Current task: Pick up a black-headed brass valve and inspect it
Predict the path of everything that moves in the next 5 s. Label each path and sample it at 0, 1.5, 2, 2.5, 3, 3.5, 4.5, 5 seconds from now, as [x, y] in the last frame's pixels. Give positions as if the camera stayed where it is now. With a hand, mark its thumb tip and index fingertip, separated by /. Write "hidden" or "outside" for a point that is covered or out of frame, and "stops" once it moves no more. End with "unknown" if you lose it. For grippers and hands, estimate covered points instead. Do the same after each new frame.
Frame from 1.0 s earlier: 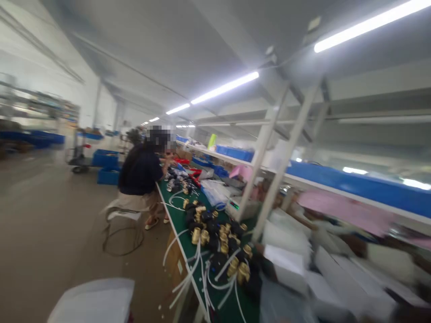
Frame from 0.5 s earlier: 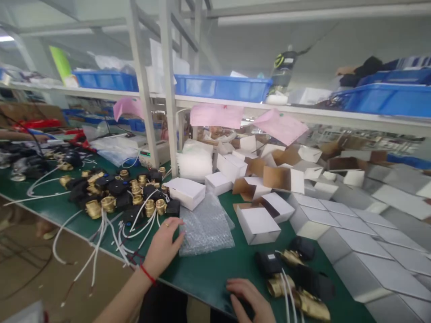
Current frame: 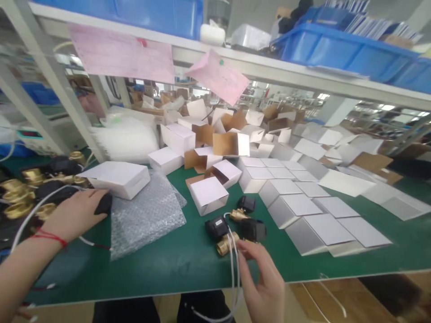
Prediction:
black-headed brass valve with white cable: [221, 236] [192, 275] [206, 292] [201, 301] [198, 306] [184, 289] [189, 293] [184, 300]
left hand: [111, 208]/[110, 199] [193, 270]/[182, 252] [206, 306]/[202, 261] [202, 312]/[205, 277] [201, 318]/[203, 283] [186, 302]/[180, 257] [174, 279]/[181, 261] [172, 274]/[182, 262]
right hand: [239, 256]/[235, 247] [186, 285]/[198, 251] [220, 274]/[192, 279] unknown

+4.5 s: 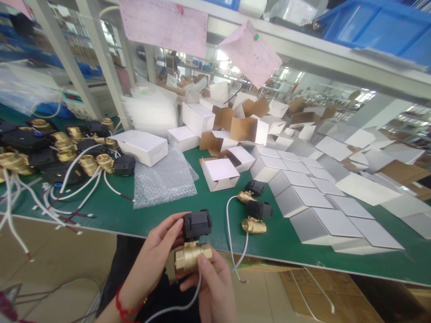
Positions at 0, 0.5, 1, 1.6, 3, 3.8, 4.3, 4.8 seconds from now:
black-headed brass valve with white cable: [195, 242] [190, 247] [171, 249] [164, 238] [176, 225] [184, 237] stops
left hand: [188, 220]/[192, 216] [186, 218]/[192, 217] [170, 215]/[182, 220] [158, 218]/[178, 217] [170, 211]/[170, 211] [180, 231]/[173, 221] [187, 230]/[187, 226] [179, 227]/[184, 225]
right hand: [198, 254]/[186, 249] [192, 255]/[191, 259] [189, 253]/[185, 260] [179, 276]/[169, 288] [187, 265]/[175, 253] [194, 243]/[192, 262] [193, 244]/[185, 262] [196, 241]/[186, 258]

